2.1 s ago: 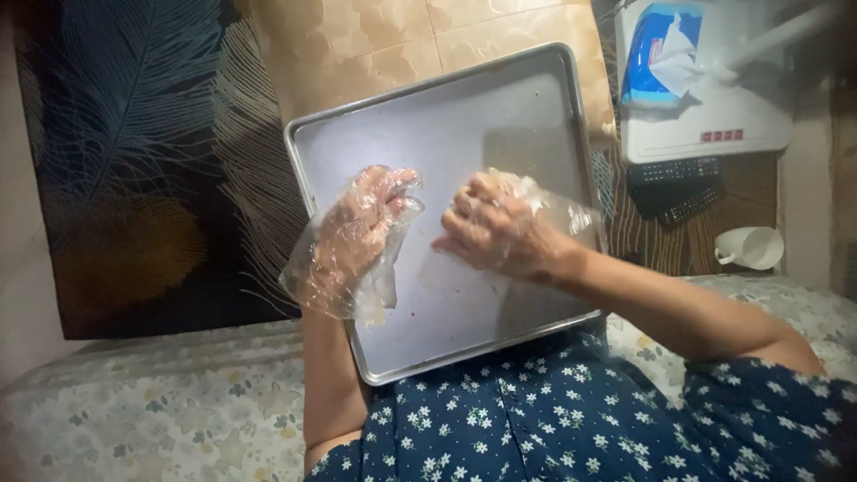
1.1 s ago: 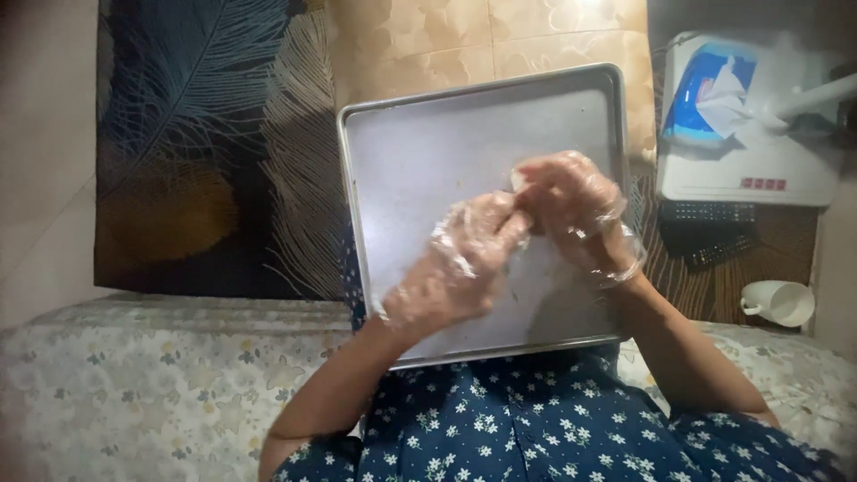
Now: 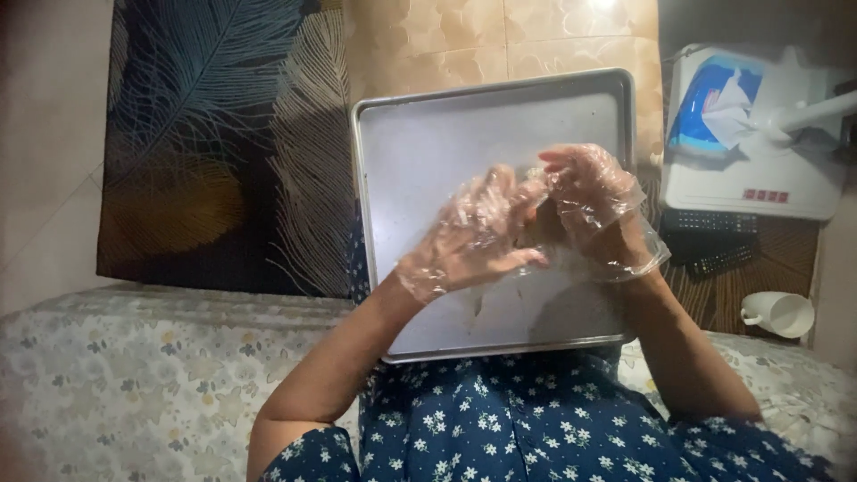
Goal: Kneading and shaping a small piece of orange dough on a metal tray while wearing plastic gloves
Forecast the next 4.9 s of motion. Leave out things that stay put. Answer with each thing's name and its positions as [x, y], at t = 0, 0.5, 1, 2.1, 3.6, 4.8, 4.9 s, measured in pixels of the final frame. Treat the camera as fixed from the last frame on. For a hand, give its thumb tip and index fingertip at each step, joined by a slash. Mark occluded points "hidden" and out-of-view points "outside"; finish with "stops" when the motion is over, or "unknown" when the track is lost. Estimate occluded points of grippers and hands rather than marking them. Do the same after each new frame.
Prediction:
small piece of orange dough: hidden hidden [479, 220] [524, 223] [485, 223] hidden hidden
left hand: [553, 254]/[536, 199] [500, 238]/[477, 152] [501, 238]/[479, 172] [530, 221]/[506, 215] [461, 193]/[456, 156] [483, 198]/[496, 196] [529, 201]/[510, 183]
right hand: [542, 192]/[530, 157] [468, 247]/[462, 223] [490, 228]/[473, 223] [492, 211]/[483, 187] [479, 202]/[480, 220] [532, 197]/[520, 176] [509, 220]/[501, 189]

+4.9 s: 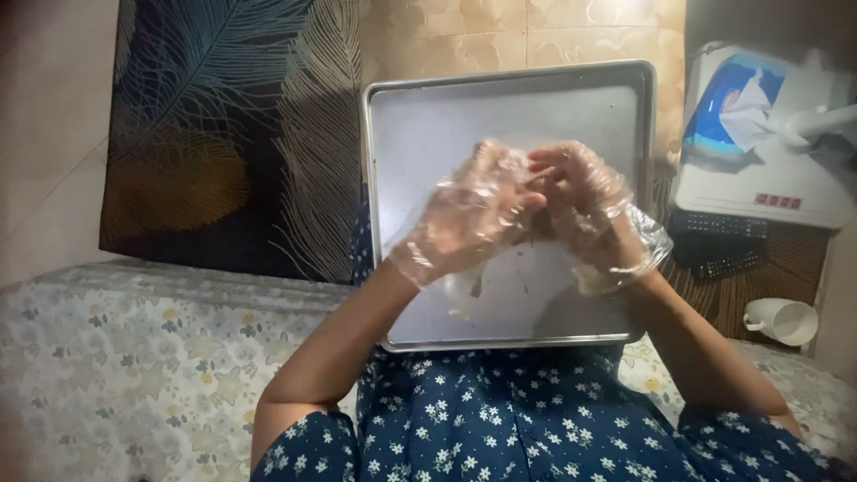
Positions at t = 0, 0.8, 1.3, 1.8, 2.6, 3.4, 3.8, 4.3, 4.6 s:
small piece of orange dough: hidden hidden hidden hidden hidden [481, 206] [475, 222] [467, 223] [487, 216]
left hand: [544, 195]/[524, 176] [469, 165]/[467, 128] [488, 170]/[483, 137] [471, 175]/[442, 135] [449, 155]/[458, 120] [446, 157]/[455, 127] [446, 154]/[453, 122] [434, 145]/[448, 121] [436, 152]/[450, 124]
right hand: [524, 214]/[517, 182] [479, 212]/[489, 211] [488, 237]/[484, 224] [491, 210]/[481, 190] [460, 222]/[468, 200] [463, 239]/[479, 217] [454, 244]/[479, 223] [478, 228]/[485, 207] [475, 240]/[494, 230]

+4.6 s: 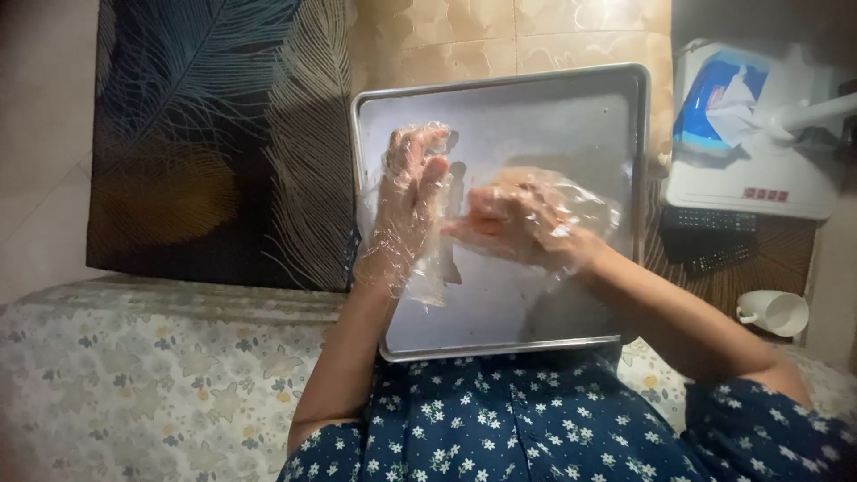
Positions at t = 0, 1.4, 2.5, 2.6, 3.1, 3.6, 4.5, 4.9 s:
small piece of orange dough: [483, 220] [533, 220] [498, 210] [479, 210] [503, 215] [520, 219] [496, 216] [483, 215]
left hand: [433, 160]/[445, 130] [521, 218]/[504, 221] [454, 162]/[464, 165] [453, 172]/[459, 152] [447, 169]/[456, 151] [453, 170]/[462, 152] [460, 164]/[465, 154] [458, 161]/[463, 161]
right hand: [473, 244]/[491, 233] [549, 177]/[557, 169] [466, 218]/[475, 217] [460, 240]/[480, 221] [472, 253]/[458, 224] [496, 263]/[489, 245] [468, 237]/[461, 209] [477, 247]/[476, 234]

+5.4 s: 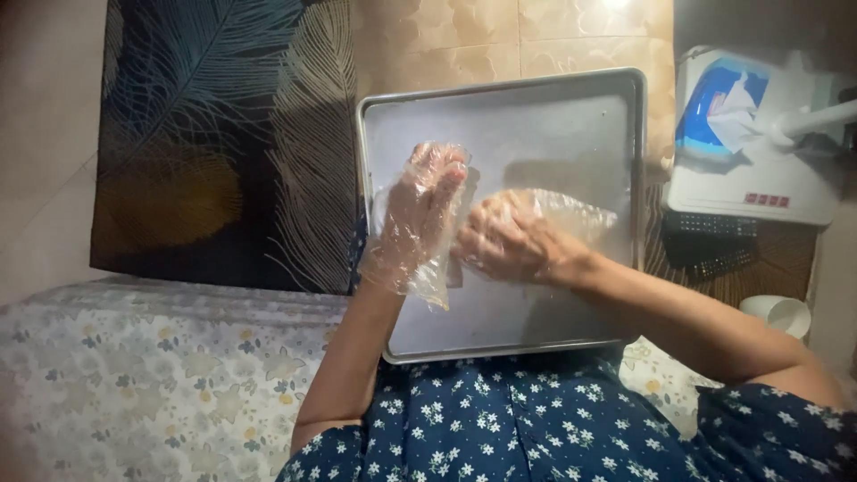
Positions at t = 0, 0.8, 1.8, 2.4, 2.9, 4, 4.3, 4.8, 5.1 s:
small piece of orange dough: [496, 223] [513, 228] [511, 211] [451, 223] [481, 237] hidden hidden [489, 227] [505, 234]
left hand: [455, 177]/[456, 171] [530, 244]/[518, 210] [551, 245]/[529, 165] [424, 190]/[434, 142] [456, 209]/[457, 164] [565, 222]/[538, 204] [497, 225]/[483, 147] [455, 188]/[458, 161] [453, 190]/[463, 161]
right hand: [464, 258]/[461, 244] [523, 189]/[507, 198] [511, 200]/[504, 186] [445, 229]/[450, 208] [512, 220]/[498, 199] [551, 197]/[560, 167] [490, 254]/[481, 219] [483, 225]/[488, 213] [511, 223]/[499, 223]

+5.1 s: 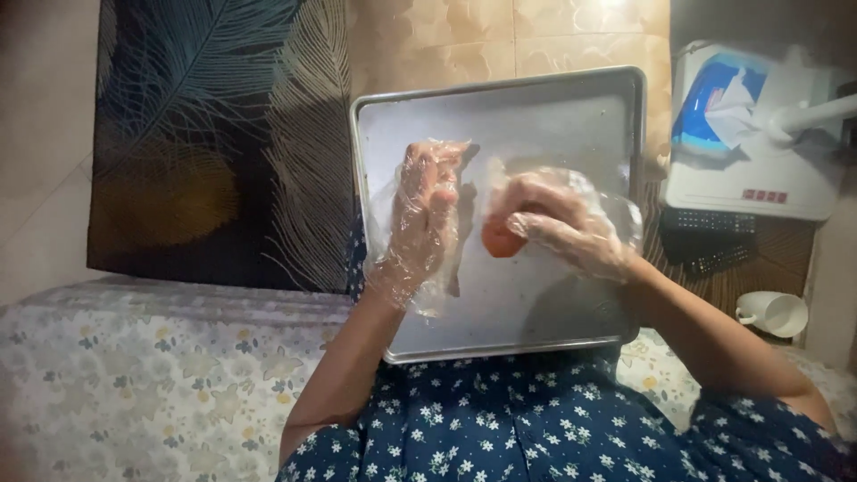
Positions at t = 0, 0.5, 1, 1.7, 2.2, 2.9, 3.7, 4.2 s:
small piece of orange dough: [502, 236] hidden hidden hidden [550, 224] [519, 222] [486, 219] [471, 219]
left hand: [449, 192]/[458, 162] [457, 187]/[451, 168] [451, 181]/[447, 185] [552, 217]/[536, 223] [555, 229]/[530, 220] [469, 190]/[446, 130] [469, 171]/[479, 120] [455, 170]/[470, 127]
right hand: [508, 224]/[495, 224] [484, 245]/[482, 222] [499, 197]/[507, 207] [614, 249]/[579, 176] [562, 176]/[559, 155] [483, 216]/[458, 216] [491, 250]/[482, 228] [454, 223]/[472, 217]

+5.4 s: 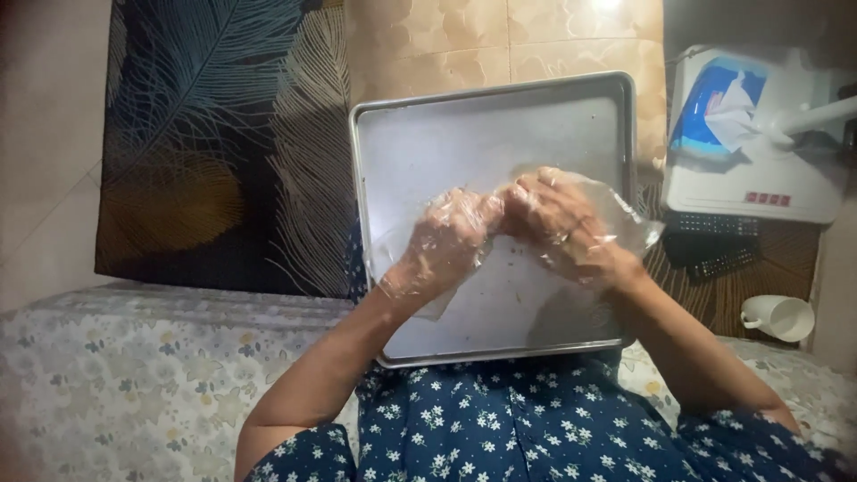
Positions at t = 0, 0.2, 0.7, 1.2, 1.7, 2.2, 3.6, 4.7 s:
small piece of orange dough: [488, 222] [492, 222] [490, 221] [489, 221] [501, 214] [515, 207] [497, 222] hidden
left hand: [502, 220]/[486, 217] [487, 224]/[467, 211] [469, 214]/[429, 169] [488, 241]/[489, 187] [418, 292]/[463, 216] [401, 197]/[437, 166] [478, 248]/[479, 212] [458, 217]/[454, 197]
right hand: [527, 223]/[526, 206] [499, 254]/[487, 197] [475, 221]/[460, 216] [527, 218]/[501, 194] [449, 249]/[459, 223] [516, 167]/[497, 204] [514, 239]/[488, 215] [474, 229]/[472, 193]

